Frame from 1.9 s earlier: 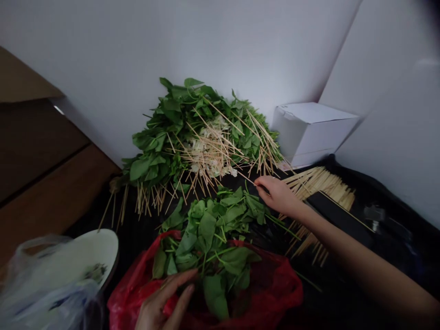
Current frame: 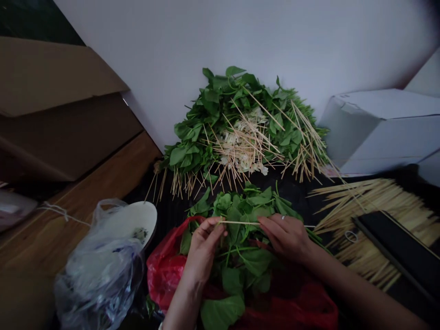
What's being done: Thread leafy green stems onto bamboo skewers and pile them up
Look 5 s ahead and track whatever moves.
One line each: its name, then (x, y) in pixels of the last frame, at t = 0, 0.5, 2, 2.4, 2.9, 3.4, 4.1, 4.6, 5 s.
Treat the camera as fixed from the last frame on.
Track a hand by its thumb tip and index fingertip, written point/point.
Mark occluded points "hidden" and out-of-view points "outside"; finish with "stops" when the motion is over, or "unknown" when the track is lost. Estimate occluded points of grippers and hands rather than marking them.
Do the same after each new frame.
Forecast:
bamboo skewer: (265, 225) (260, 246) (263, 224) (263, 224) (263, 225) (264, 226) (261, 230) (273, 211) (273, 210)
leafy green stem: (223, 233) (244, 239) (216, 231) (216, 231) (217, 231) (219, 231) (240, 233) (251, 213) (253, 210)
left hand: (224, 226)/(222, 221) (254, 241)/(254, 237) (218, 224)/(218, 217) (218, 224)/(218, 217) (219, 225)/(218, 219) (221, 223)/(221, 223) (244, 233)/(242, 230) (245, 241)/(254, 240) (247, 233)/(255, 230)
right hand: (259, 236)/(257, 221) (262, 242)/(249, 231) (258, 238)/(254, 220) (258, 238)/(254, 221) (258, 237)/(253, 221) (259, 238)/(253, 223) (260, 237)/(253, 227) (275, 216)/(263, 206) (277, 215)/(264, 204)

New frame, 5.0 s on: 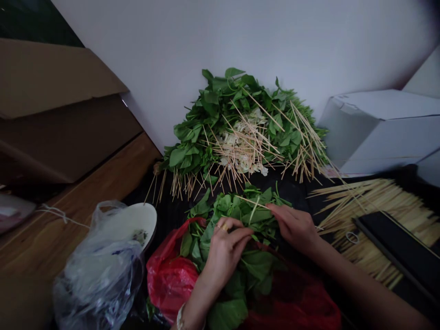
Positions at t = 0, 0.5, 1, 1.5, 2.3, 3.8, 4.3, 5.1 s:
bamboo skewer: (274, 211) (270, 215) (266, 223) (265, 224) (268, 222) (265, 225) stops
leafy green stem: (254, 212) (250, 218) (244, 227) (244, 228) (246, 225) (245, 227) stops
leafy green stem: hidden (220, 226) (221, 227) (221, 228) (240, 227) stops
left hand: (248, 234)/(256, 232) (220, 217)/(218, 212) (222, 219)/(220, 215) (221, 220)/(219, 217) (236, 225)/(235, 223) (219, 221)/(218, 216) (222, 221)/(218, 218) (222, 222)/(218, 220)
right hand: (277, 216)/(265, 206) (275, 219)/(263, 211) (264, 236)/(258, 220) (263, 235)/(257, 220) (270, 228)/(260, 220) (260, 240)/(258, 222) stops

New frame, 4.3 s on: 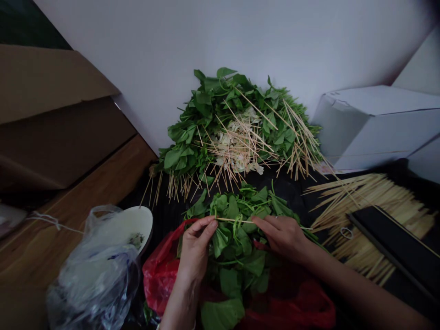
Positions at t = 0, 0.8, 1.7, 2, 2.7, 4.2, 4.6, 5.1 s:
bamboo skewer: (260, 224) (259, 224) (272, 205) (276, 201) (274, 202) (266, 216) (262, 220) (263, 221)
leafy green stem: (218, 235) (217, 236) (239, 222) (248, 222) (240, 216) hidden hidden hidden
thick leafy green stem: hidden hidden hidden (236, 262) (226, 238) (212, 221) (222, 222) (216, 225)
left hand: (217, 222)/(213, 219) (217, 223)/(214, 221) (217, 227)/(219, 226) (233, 265)/(243, 263) (213, 232)/(219, 229) (213, 221)/(211, 212) (224, 228)/(223, 215) (215, 220)/(216, 218)
right hand: (256, 237)/(253, 221) (256, 238)/(252, 221) (279, 212)/(268, 208) (281, 208)/(272, 204) (279, 209)/(270, 205) (272, 221)/(261, 218) (270, 224)/(257, 218) (266, 229)/(256, 219)

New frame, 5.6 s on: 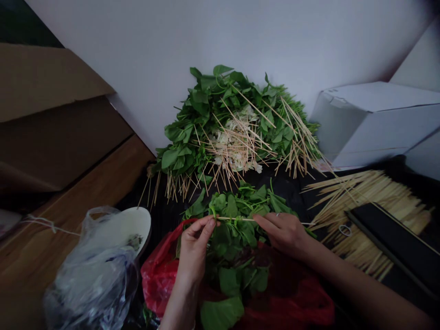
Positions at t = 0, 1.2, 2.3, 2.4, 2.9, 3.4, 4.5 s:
bamboo skewer: (261, 221) (278, 201) (276, 200) (276, 200) (277, 200) (276, 199) (279, 196)
thick leafy green stem: (215, 225) (255, 219) (251, 214) (251, 213) (250, 212) (249, 211) (252, 206)
left hand: (214, 221)/(214, 218) (200, 225)/(202, 223) (205, 236)/(209, 231) (199, 229)/(206, 224) (211, 242)/(219, 241) (213, 228)/(210, 223) (211, 218)/(215, 210)
right hand: (265, 227)/(254, 219) (281, 206)/(273, 205) (280, 206)/(272, 204) (280, 206)/(272, 204) (279, 205)/(272, 203) (280, 205)/(272, 204) (283, 202)/(274, 200)

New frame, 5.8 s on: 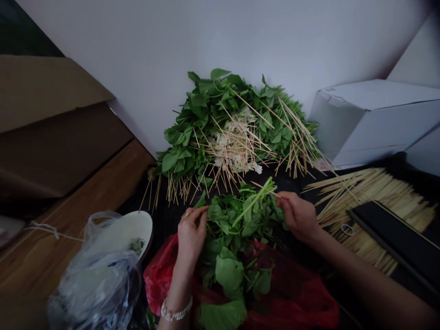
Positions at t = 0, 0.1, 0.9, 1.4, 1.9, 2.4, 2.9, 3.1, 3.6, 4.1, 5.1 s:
bamboo skewer: (278, 196) (277, 195) (275, 197) (274, 198) (274, 199) (265, 214) (261, 220) (261, 220) (260, 222) (261, 220) (278, 196)
thick leafy green stem: (251, 204) (249, 204) (247, 207) (246, 207) (247, 208) (235, 230) (229, 236) (229, 236) (228, 237) (228, 236) (257, 214)
small leafy green sprig: (199, 205) (196, 209) (193, 225) hidden hidden hidden hidden hidden hidden hidden hidden
leafy green stem: hidden hidden hidden hidden (215, 217) (211, 222) (217, 223) (218, 223) (218, 224) (228, 229) hidden
left hand: (205, 212)/(209, 207) (210, 214)/(212, 208) (201, 228)/(202, 225) (206, 222)/(210, 220) (210, 218)/(212, 217) (209, 220)/(206, 213) (217, 222)/(214, 216) (218, 223)/(215, 217) (219, 224)/(216, 219) (222, 222)/(222, 219) (211, 230)/(213, 227)
right hand: (282, 201)/(274, 199) (282, 202)/(274, 199) (279, 203)/(272, 202) (279, 204)/(271, 201) (279, 205)/(271, 202) (272, 218)/(262, 215) (262, 232)/(255, 219) (262, 231)/(255, 219) (263, 230)/(254, 221) (268, 225)/(257, 219) (282, 202)/(275, 201)

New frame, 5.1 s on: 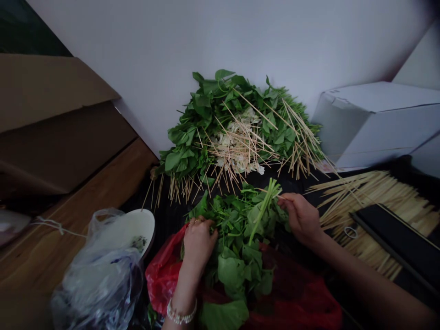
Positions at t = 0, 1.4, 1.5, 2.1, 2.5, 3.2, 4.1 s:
bamboo skewer: (281, 197) (279, 200) (278, 200) (270, 207) (264, 220) stops
thick leafy green stem: (260, 214) (254, 217) (252, 217) (240, 217) (231, 234) (229, 236) (229, 237)
leafy green stem: (212, 229) (212, 219) (208, 215) (206, 218) (211, 225) (219, 225) (222, 224)
left hand: (213, 229)/(214, 227) (207, 219)/(205, 217) (201, 216)/(199, 214) (207, 218)/(202, 209) (212, 217)/(212, 208) (220, 220)/(219, 211) (222, 221)/(220, 215)
right hand: (285, 203)/(277, 202) (282, 205)/(274, 204) (282, 205)/(274, 204) (275, 213)/(267, 210) (270, 223)/(259, 221) stops

